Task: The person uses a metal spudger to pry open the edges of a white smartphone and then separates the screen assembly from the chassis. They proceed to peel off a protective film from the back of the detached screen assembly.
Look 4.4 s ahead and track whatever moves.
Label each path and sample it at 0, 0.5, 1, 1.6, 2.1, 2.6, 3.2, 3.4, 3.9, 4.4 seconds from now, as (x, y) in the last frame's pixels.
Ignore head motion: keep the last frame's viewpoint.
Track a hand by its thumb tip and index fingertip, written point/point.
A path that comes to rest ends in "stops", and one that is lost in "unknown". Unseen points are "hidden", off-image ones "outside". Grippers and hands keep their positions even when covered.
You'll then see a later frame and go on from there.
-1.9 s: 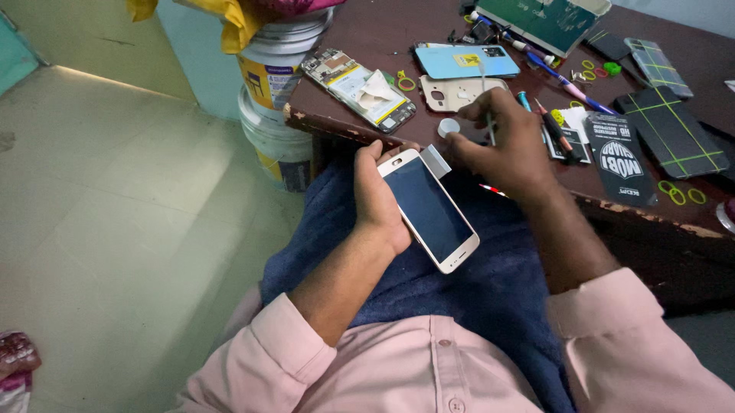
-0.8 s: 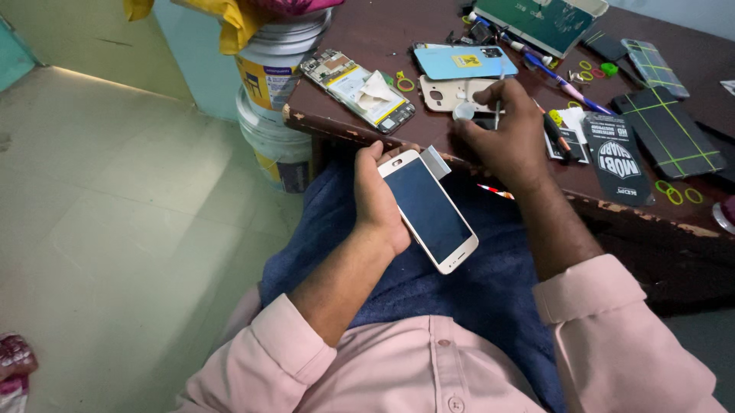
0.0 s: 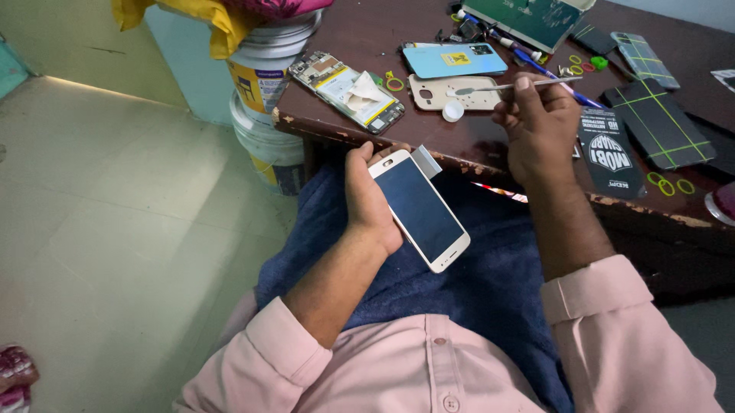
metal spudger: (517, 86) (510, 93) (512, 94) (497, 122) (486, 135) (488, 145) (526, 100) (513, 94) (505, 97) (520, 117)
right hand: (525, 82)/(519, 81) (510, 88)/(505, 92) (515, 88)/(510, 90) (504, 117)/(496, 119) (485, 135)/(480, 132) (482, 146)/(477, 143) (527, 95)/(534, 93) (512, 90)/(520, 86) (503, 95)/(505, 93) (523, 112)/(530, 110)

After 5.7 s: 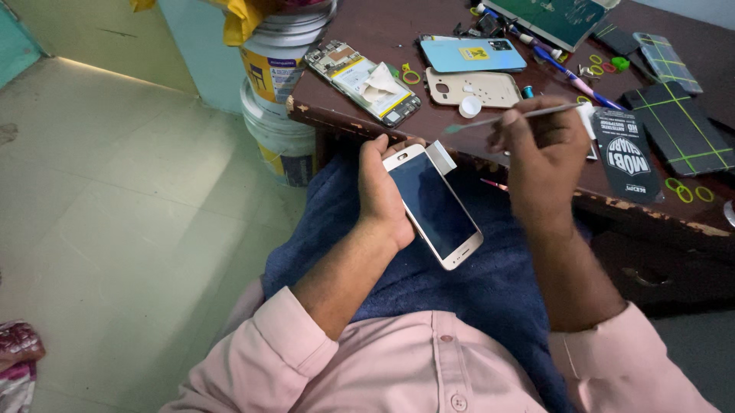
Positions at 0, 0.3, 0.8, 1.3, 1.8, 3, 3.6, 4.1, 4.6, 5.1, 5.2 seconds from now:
metal spudger: (514, 116) (538, 94) (523, 97) (531, 107) (511, 130) (500, 154) (537, 104) (522, 100) (525, 87) (531, 99) (524, 109)
right hand: (510, 114)/(516, 111) (536, 90)/(548, 87) (516, 93)/(521, 93) (541, 101)/(539, 103) (509, 128)/(511, 123) (493, 154)/(502, 147) (537, 105)/(550, 95) (526, 97)/(529, 91) (521, 79)/(524, 82) (543, 95)/(538, 95) (533, 107)/(530, 102)

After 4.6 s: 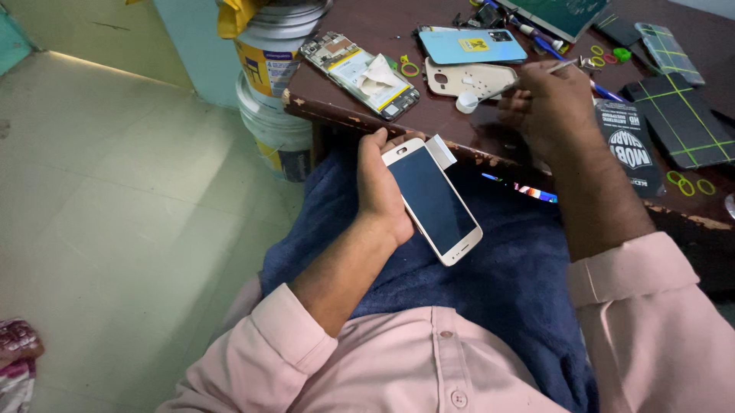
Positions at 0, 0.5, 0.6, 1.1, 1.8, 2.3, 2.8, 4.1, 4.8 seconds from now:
metal spudger: (526, 79) (532, 91) (524, 101) (506, 122) (502, 128) (523, 116) (556, 131) hidden hidden
right hand: (522, 71)/(525, 74) (544, 87)/(539, 87) (534, 99)/(531, 94) (507, 124)/(513, 112) (500, 133)/(503, 121) (520, 115)/(530, 109) (563, 111)/(576, 82) (470, 110)/(477, 84) (462, 112)/(475, 83)

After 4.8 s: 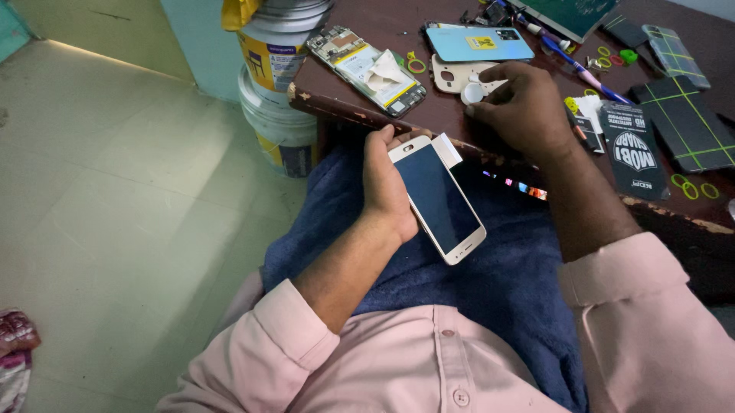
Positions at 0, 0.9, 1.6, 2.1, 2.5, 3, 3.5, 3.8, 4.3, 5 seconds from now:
white-gold smartphone: (436, 200) (463, 249) (476, 254) (480, 265) (482, 267) (473, 289) (474, 292) (468, 292) (464, 289) (462, 289)
small white bottle cap: (472, 94) (507, 93) stops
thin pry card: (447, 150) (511, 216) (528, 228) (534, 232) (531, 232) (516, 255) (513, 255) (509, 258) (500, 280) (495, 284)
left hand: (388, 128)/(425, 138) (460, 162)/(505, 192) (484, 174)/(524, 207) (481, 183)/(527, 211) (483, 187)/(529, 211) (484, 229)/(508, 233) (499, 235)/(499, 220) (506, 241)/(487, 231) (501, 234)/(477, 225) (498, 237)/(474, 226)
right hand: (470, 110)/(484, 80) (511, 224)/(506, 214) (523, 237)/(522, 230) (532, 241)/(527, 234) (532, 241)/(528, 237) (518, 261)/(513, 257) (516, 264)/(511, 258) (509, 267)/(506, 262) (493, 293)/(499, 290) (493, 294)/(498, 293)

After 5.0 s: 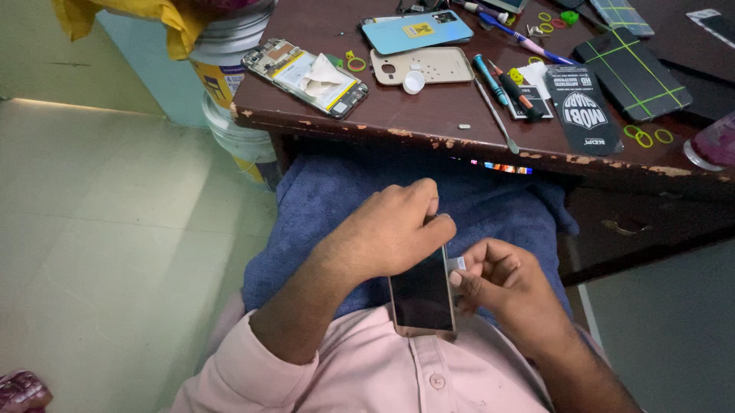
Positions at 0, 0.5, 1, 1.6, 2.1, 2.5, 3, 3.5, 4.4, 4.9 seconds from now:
white-gold smartphone: (420, 278) (420, 276) (419, 278) (417, 277) (420, 277) (418, 272) (421, 273) (421, 275) (422, 272) (422, 262)
thin pry card: (456, 266) (456, 269) (457, 283) (456, 287) (457, 285) (458, 275) stops
left hand: (445, 221)/(424, 213) (446, 221)/(423, 216) (446, 224)/(422, 218) (444, 220)/(418, 212) (447, 222)/(422, 217) (449, 213)/(424, 215) (449, 217)/(427, 216) (450, 220)/(430, 219) (453, 217)/(432, 213) (437, 179)/(435, 189)
right hand: (457, 276)/(462, 274) (457, 282)/(465, 278) (451, 295)/(462, 295) (455, 299)/(462, 299) (455, 300)/(465, 294) (454, 283)/(464, 284) (456, 273)/(462, 277) (454, 276)/(467, 279) (456, 281)/(464, 284) (446, 302)/(447, 270)

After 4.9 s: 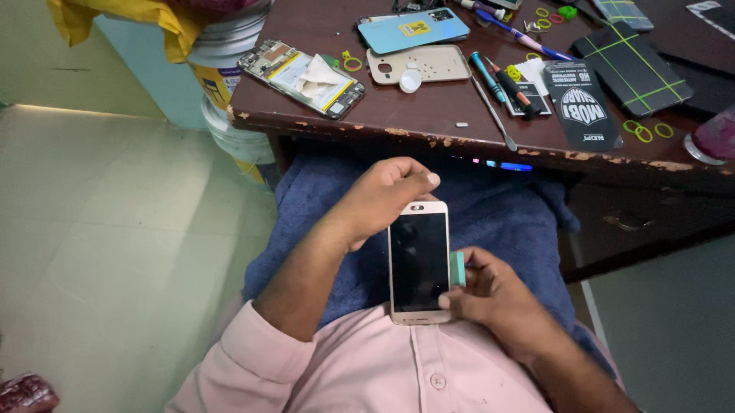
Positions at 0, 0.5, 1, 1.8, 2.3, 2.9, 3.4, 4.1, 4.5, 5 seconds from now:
white-gold smartphone: (419, 263) (408, 184) (350, 160) (349, 156) (350, 156) (349, 156) (362, 158) (408, 187) stops
metal spudger: (493, 111) (493, 111) (493, 111) (479, 45) (443, 56) (440, 63) (473, 111) (529, 190) stops
thin pry card: (457, 270) (383, 143) stops
left hand: (434, 179)/(432, 189) (337, 122)/(442, 130) (277, 114)/(367, 103) (278, 114)/(365, 106) (281, 113)/(366, 104) (280, 113)/(364, 105) (290, 116)/(375, 113) (338, 124)/(432, 143) stops
right hand: (444, 302)/(444, 270) (448, 209)/(439, 199) (501, 111)/(509, 99) (487, 56)/(487, 55) (453, 47)/(455, 51) (454, 52)/(453, 55) (503, 103)/(506, 102) (539, 188)/(545, 187) (535, 191)/(543, 188) (533, 193)/(539, 192)

